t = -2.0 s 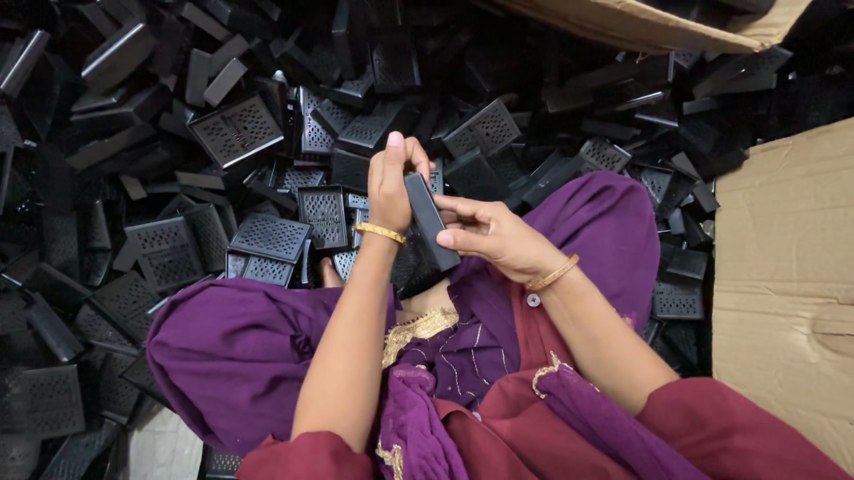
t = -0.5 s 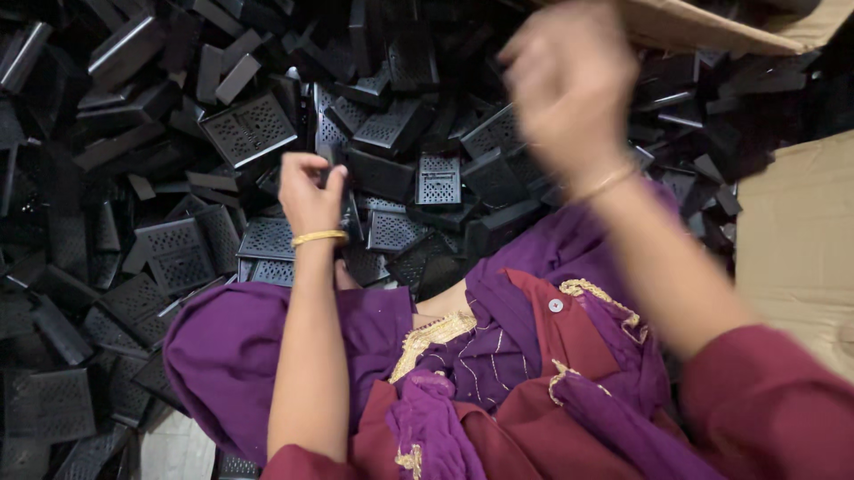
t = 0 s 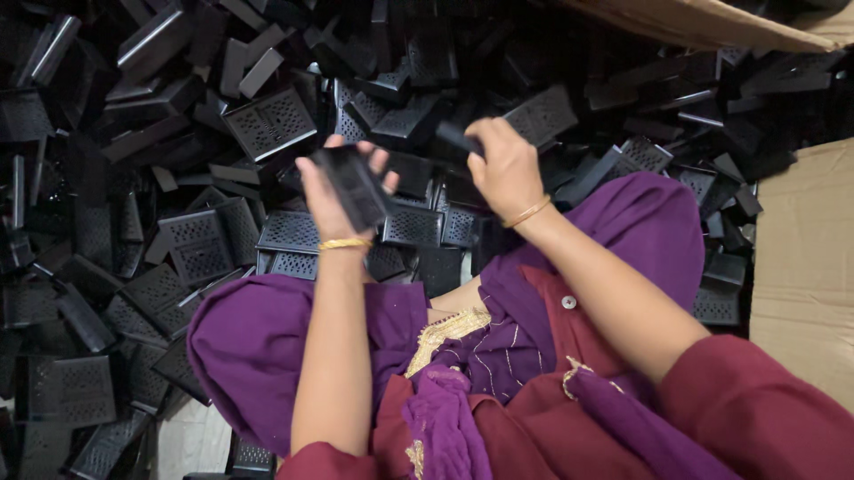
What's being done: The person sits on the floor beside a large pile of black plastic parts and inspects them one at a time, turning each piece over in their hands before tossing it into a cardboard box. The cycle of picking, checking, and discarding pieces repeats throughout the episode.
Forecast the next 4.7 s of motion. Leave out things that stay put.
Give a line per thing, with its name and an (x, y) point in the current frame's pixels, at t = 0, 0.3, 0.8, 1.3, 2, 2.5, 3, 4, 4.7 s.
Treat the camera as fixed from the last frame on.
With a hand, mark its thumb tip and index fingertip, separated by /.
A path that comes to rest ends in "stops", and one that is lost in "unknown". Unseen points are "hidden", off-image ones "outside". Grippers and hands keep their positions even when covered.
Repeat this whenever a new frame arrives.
black plastic tray half: (352, 187) (393, 196) (353, 192) (399, 200) (409, 206) (396, 215) hidden hidden hidden
black perforated plastic shell: (458, 139) (431, 155) (440, 104) stops
black perforated plastic shell: hidden hidden (401, 225) (415, 191) (422, 198) (401, 211) hidden hidden hidden
black plastic tray half: hidden hidden hidden hidden hidden hidden (360, 201) (402, 202) (412, 206)
left hand: (303, 161)/(340, 139) (345, 160)/(381, 147) (290, 170)/(328, 139) (368, 165)/(406, 145) (381, 170)/(419, 153) (347, 162)/(379, 182) (384, 201)/(377, 200) (379, 162)/(414, 151) (390, 170)/(422, 150)
right hand: (474, 157)/(473, 137) (440, 162)/(444, 145) (415, 248)/(414, 198) (406, 209)/(420, 165) (415, 218)/(424, 185) (405, 255)/(426, 232) (556, 66)/(544, 71) (436, 193)/(446, 172) (421, 217)/(439, 171)

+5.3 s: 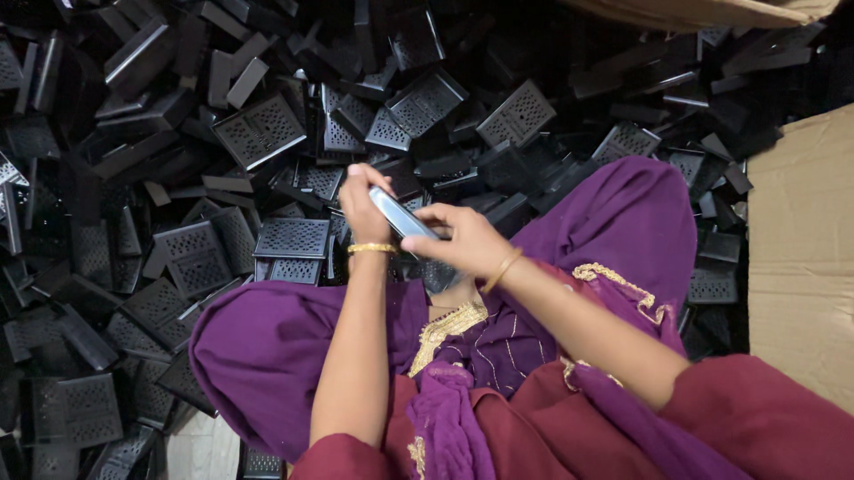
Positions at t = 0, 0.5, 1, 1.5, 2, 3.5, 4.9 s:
black plastic tray half: (400, 217) (408, 175) hidden hidden hidden hidden hidden
black perforated plastic shell: (406, 213) (412, 169) hidden hidden hidden hidden hidden
black perforated tray half: hidden hidden (393, 192) (371, 183) (427, 189) (418, 182) hidden
black perforated plastic shell: (516, 115) (516, 115) (516, 115) (515, 116) (436, 154) (424, 176) hidden
left hand: (353, 166)/(384, 189) (340, 165)/(366, 164) (399, 188)/(392, 178) (326, 170)/(339, 144) (413, 173)/(409, 145) (381, 166)/(400, 156) (429, 190)/(424, 174)
right hand: (410, 245)/(409, 217) (432, 192)/(444, 162) (569, 5)/outside (520, 143)/(521, 74) (424, 172)/(431, 115) (446, 204)/(447, 169) (603, 7)/(587, 11)

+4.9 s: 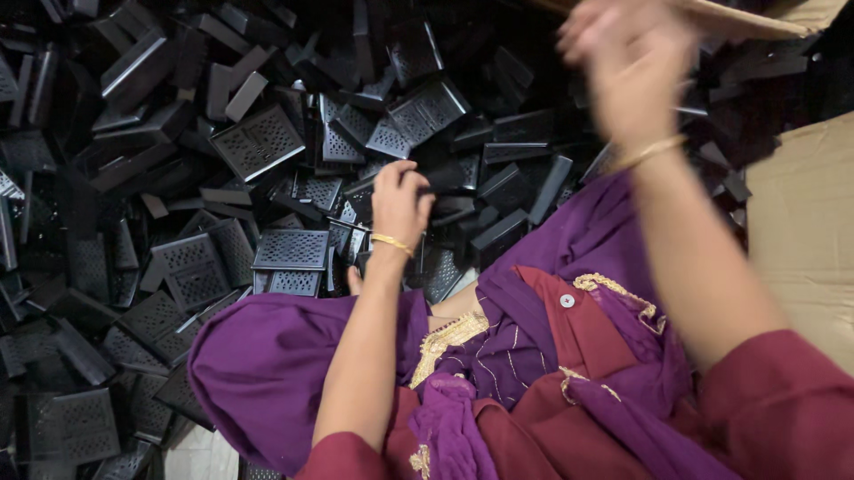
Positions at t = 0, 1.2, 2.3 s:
black plastic tray half: (416, 191) (404, 201) (416, 219)
black perforated plastic shell: hidden (432, 189) (424, 212)
left hand: (427, 196)/(422, 180) (374, 169)/(409, 151) (383, 157)/(400, 176)
right hand: (600, 15)/(584, 18) (421, 210)/(441, 160) (431, 213)/(422, 203)

